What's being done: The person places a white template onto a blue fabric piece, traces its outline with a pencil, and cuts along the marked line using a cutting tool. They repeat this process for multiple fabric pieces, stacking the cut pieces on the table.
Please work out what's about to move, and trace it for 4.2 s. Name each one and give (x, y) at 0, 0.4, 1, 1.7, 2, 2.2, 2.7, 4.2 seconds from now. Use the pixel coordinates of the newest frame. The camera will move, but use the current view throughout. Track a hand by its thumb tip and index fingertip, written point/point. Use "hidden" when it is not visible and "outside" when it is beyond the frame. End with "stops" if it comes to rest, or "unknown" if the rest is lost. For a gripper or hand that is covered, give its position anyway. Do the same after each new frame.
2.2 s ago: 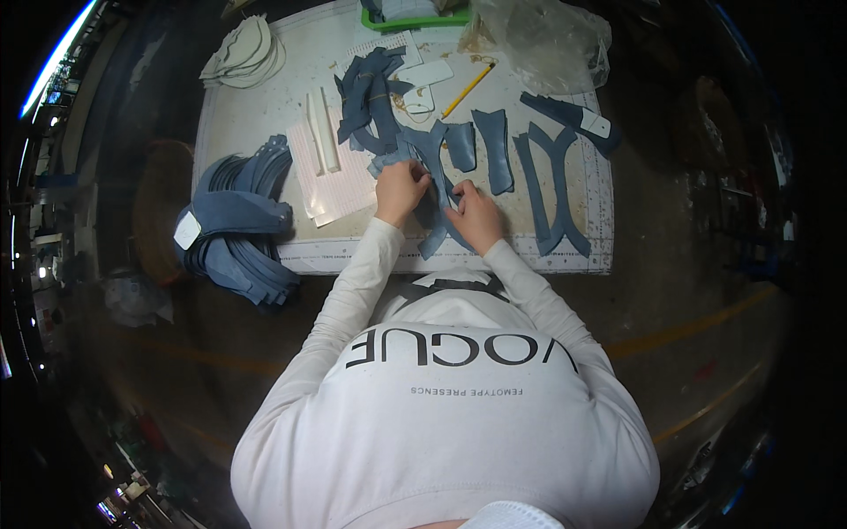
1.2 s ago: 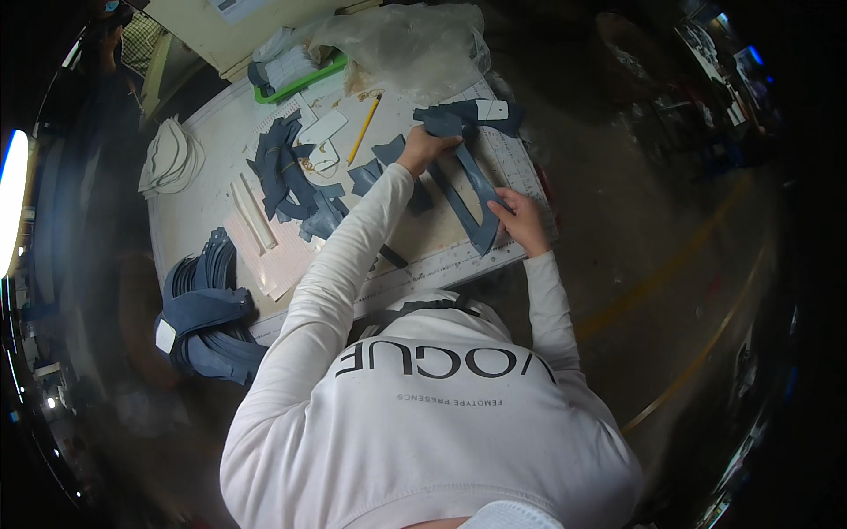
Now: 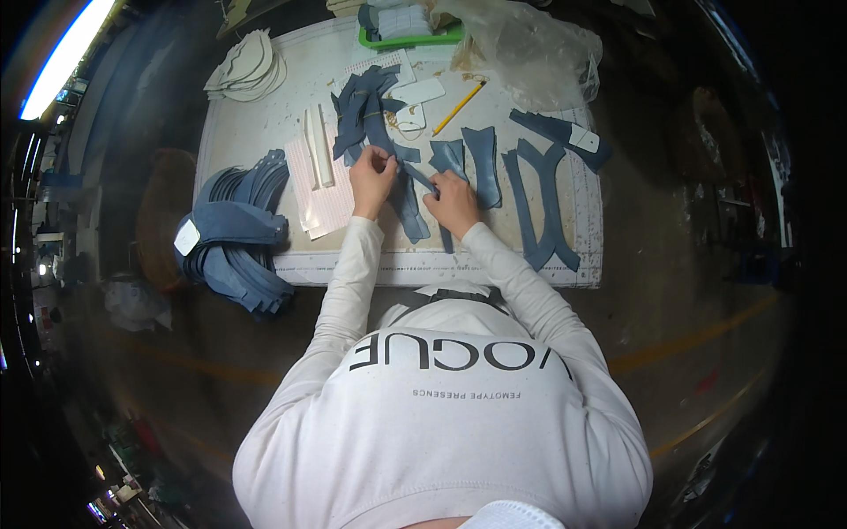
narrow blue fabric strip: (426, 183) (442, 169) (538, 183) (518, 199) stops
short tapered blue fabric piece: (401, 189) (401, 189) (401, 189) (401, 189) (394, 181) (405, 174) (447, 163) (449, 161)
long flared blue fabric piece: (410, 214) (410, 214) (410, 214) (410, 214) (410, 214) (410, 214) (400, 199) (482, 149)
left hand: (395, 160)/(388, 155) (427, 150)/(433, 149) (519, 153)/(512, 144) (381, 166)/(370, 165) (374, 176)/(361, 173) (371, 173)/(361, 171) (388, 184)/(369, 168) (362, 97)/(345, 100)
right hand: (434, 191)/(433, 185) (441, 174)/(444, 155) (534, 204)/(537, 196) (472, 204)/(478, 183) (405, 193)/(413, 187) (417, 176)/(424, 172) (453, 167)/(460, 157) (473, 180)/(489, 154)

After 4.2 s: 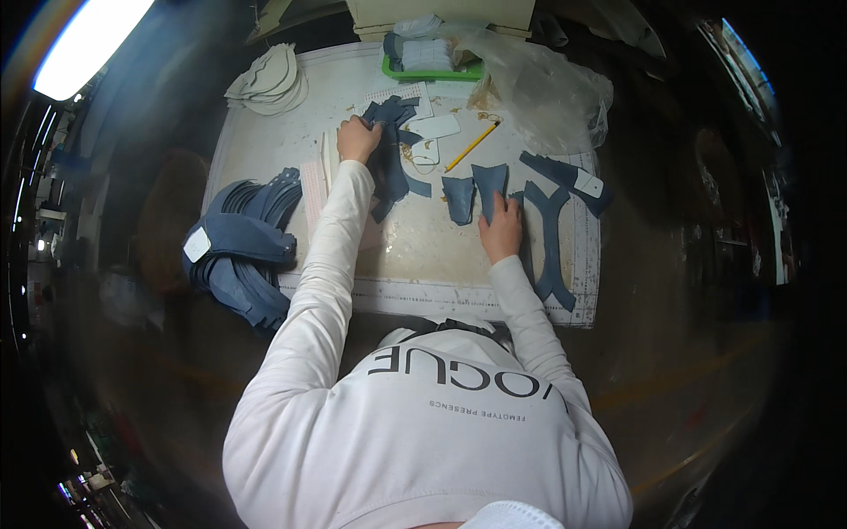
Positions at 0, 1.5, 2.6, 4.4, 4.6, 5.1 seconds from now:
forked blue fabric piece: (380, 130) (342, 196) (399, 235) (423, 259) (491, 191) (558, 232)
left hand: (379, 126)/(363, 126) (303, 155)/(325, 161) (385, 228)/(384, 233) (408, 253)/(415, 242) (478, 193)/(470, 183) (548, 202)/(535, 193)
right hand: (479, 218)/(497, 193) (404, 266)/(410, 256) (413, 258)/(415, 226) (420, 252)/(425, 239) (483, 232)/(483, 194) (550, 260)/(558, 249)

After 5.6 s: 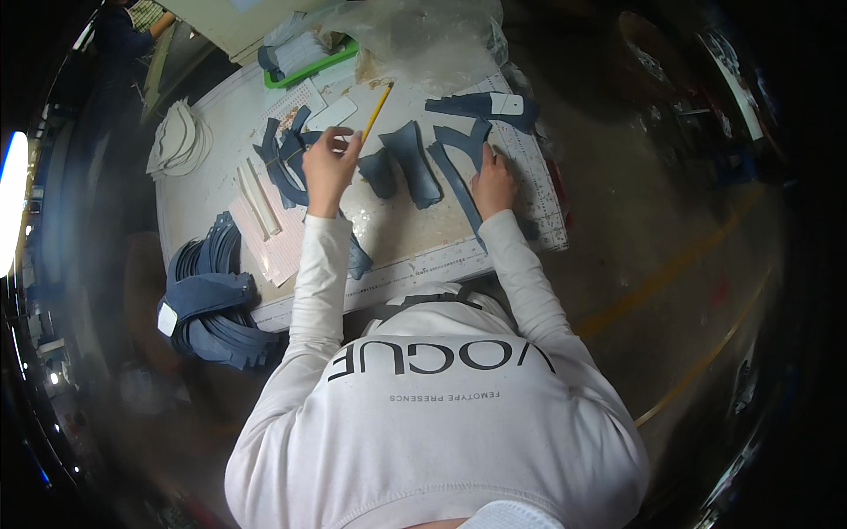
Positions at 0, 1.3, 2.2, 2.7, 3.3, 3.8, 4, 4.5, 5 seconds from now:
forked blue fabric piece: (478, 155) (472, 177) stops
narrow blue fabric strip: hidden (407, 195) (443, 175) (444, 179) (417, 195) stops
short tapered blue fabric piece: (320, 217) (320, 217) (320, 217) (329, 223) (340, 230) (369, 168) (374, 175) (369, 176) (364, 177)
long flared blue fabric piece: (356, 255) (356, 255) (356, 255) (356, 255) (354, 257) (340, 235) (342, 234) (382, 167) (410, 161)
left hand: (359, 136)/(351, 136) (375, 166)/(381, 166) (375, 189)/(382, 192) (335, 197)/(337, 199) (336, 233)/(322, 227) (324, 221)/(312, 224) (337, 230)/(323, 237) (357, 175)/(353, 167) (310, 154)/(284, 158)
right hand: (475, 177)/(489, 147) (421, 198)/(427, 195) (461, 177)/(455, 164) (464, 202)/(467, 175) (359, 231)/(363, 222) (380, 171)/(384, 165) (388, 167)/(390, 154) (395, 173)/(395, 158) (416, 165)/(415, 146)

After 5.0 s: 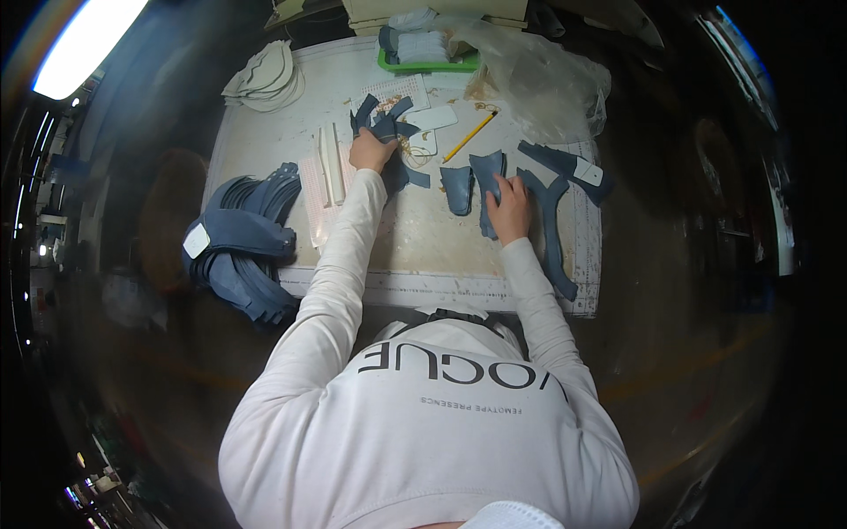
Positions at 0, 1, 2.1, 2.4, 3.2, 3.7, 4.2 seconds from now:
bundle of blue fabric pieces: (390, 136) (381, 236) (378, 239) (387, 228) (366, 224) (365, 236) (365, 236)
narrow blue fabric strip: hidden hidden hidden hidden (387, 226) (414, 218) (437, 239)
left hand: (395, 144)/(367, 137) (374, 223)/(390, 222) (377, 216)/(393, 226) (388, 213)/(407, 224) (349, 217)/(351, 211) (386, 219)/(381, 228) (421, 222)/(422, 252)
right hand: (491, 195)/(496, 177) (407, 219)/(410, 205) (386, 229)/(386, 223) (396, 176)/(404, 175) (399, 239)/(391, 219) (436, 215)/(437, 215) (452, 260)/(446, 260)

